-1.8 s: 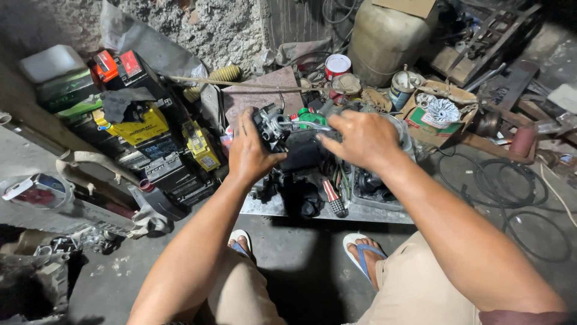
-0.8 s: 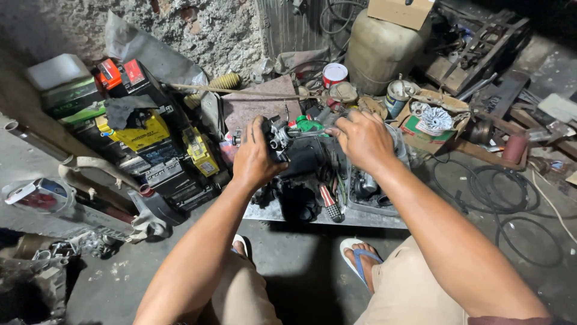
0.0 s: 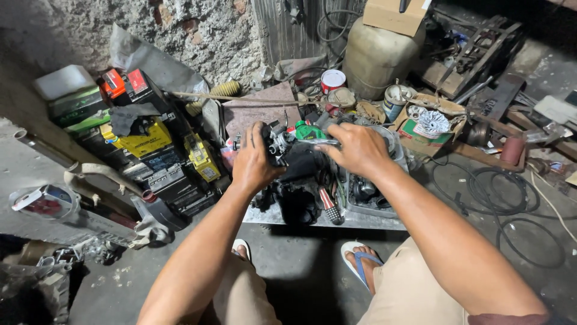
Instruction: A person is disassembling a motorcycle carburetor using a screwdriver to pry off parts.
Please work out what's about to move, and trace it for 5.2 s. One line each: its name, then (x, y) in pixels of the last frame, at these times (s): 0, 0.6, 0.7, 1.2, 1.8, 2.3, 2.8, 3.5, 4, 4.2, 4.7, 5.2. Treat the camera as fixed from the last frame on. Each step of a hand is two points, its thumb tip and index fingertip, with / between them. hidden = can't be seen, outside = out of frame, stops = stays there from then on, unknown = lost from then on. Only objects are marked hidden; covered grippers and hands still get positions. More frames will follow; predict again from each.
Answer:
metal carburetor body: (275, 143) (275, 146) (275, 145) (275, 145) (270, 142) (256, 136) (251, 135) (263, 138) (261, 137) (263, 138) (258, 133) (272, 129)
thin dark-handled brush tool: (316, 142) (315, 144) (315, 145) (315, 146) (316, 143) (320, 124) (310, 131) (304, 128) (307, 129) (304, 142) (315, 149) (315, 151)
left hand: (284, 171)/(258, 124) (281, 176)/(261, 126) (281, 175)/(262, 125) (278, 173)/(261, 124) (277, 170)/(253, 123) (280, 151)/(242, 124) (269, 145)/(245, 135) (279, 147)/(254, 140) (275, 145)/(251, 140) (277, 147)/(251, 141) (275, 135)/(248, 137) (270, 118)/(255, 135)
right hand: (322, 149)/(333, 139) (326, 149)/(332, 145) (326, 146)/(331, 144) (324, 155)/(330, 152) (327, 145)/(332, 149) (332, 131)/(330, 126) (324, 137)/(327, 141) (318, 138)/(320, 141) (320, 138)/(325, 140) (311, 146)/(315, 147) (328, 160)/(326, 151) (327, 177)/(328, 174)

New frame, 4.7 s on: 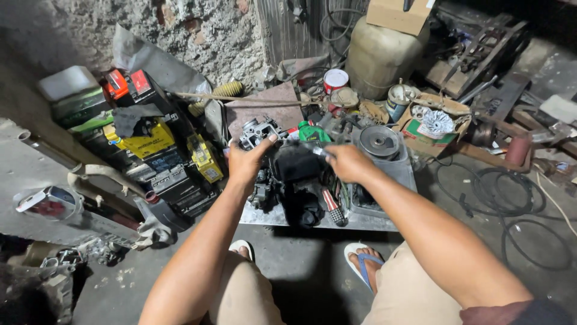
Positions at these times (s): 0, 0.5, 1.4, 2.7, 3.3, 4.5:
metal carburetor body: (259, 135) (273, 131) (256, 132) (256, 130) (254, 130) (263, 130)
thin dark-handled brush tool: (316, 150) (316, 152) (316, 156) (304, 137) (306, 137) (311, 128)
left hand: (276, 136)/(249, 138) (271, 120)/(256, 137) (251, 122)/(241, 139) (247, 124)/(242, 138) (254, 126)/(240, 139) (263, 125)/(250, 136)
right hand: (329, 161)/(327, 153) (328, 178)/(329, 175) (316, 157)/(322, 156) (307, 141)/(330, 144) (310, 139)/(335, 146) (321, 131)/(346, 142)

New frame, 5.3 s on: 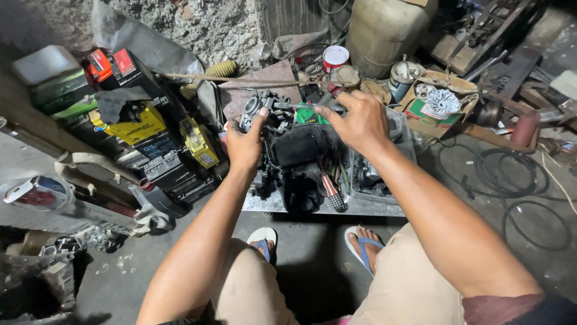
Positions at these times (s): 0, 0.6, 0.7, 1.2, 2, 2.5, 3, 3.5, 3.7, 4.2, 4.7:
right hand: (319, 109)/(340, 112) (322, 112)/(345, 116) (317, 117)/(340, 122) (314, 112)/(334, 117) (318, 114)/(341, 125) (325, 109)/(347, 119) (321, 112)/(341, 124) (316, 114)/(339, 126) (325, 110)/(344, 117) (323, 109)/(340, 124) (315, 117)/(334, 122)

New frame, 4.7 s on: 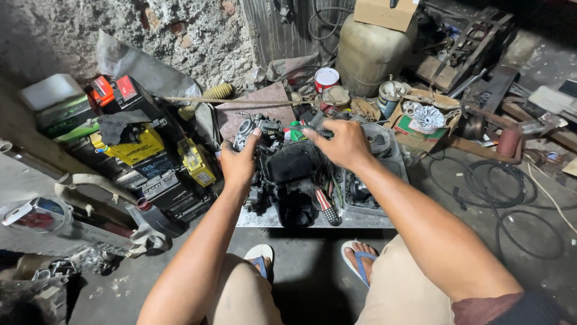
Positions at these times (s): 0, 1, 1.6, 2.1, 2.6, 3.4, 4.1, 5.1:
right hand: (306, 135)/(325, 139) (315, 128)/(338, 137) (309, 130)/(335, 141) (307, 133)/(339, 147) (308, 134)/(339, 147) (308, 135)/(334, 146) (309, 136)/(331, 146) (309, 136)/(327, 146)

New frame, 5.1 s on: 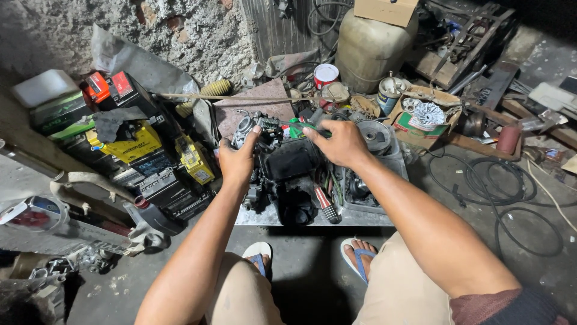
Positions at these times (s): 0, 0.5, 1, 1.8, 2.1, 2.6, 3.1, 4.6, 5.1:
metal carburetor body: (256, 130) (256, 130) (258, 129) (248, 129) (247, 130) (244, 129) stops
left hand: (256, 130)/(240, 138) (256, 129)/(239, 139) (255, 129)/(239, 138) (247, 123)/(236, 136) (244, 123)/(235, 136) (238, 119)/(232, 133) (230, 122)/(232, 136) stops
right hand: (307, 133)/(325, 143) (307, 134)/(321, 141) (303, 136)/(314, 140) (306, 125)/(317, 134) (306, 127)/(315, 135) (310, 124)/(319, 132) (309, 125)/(319, 135) (302, 129)/(313, 134) (299, 130)/(311, 136)

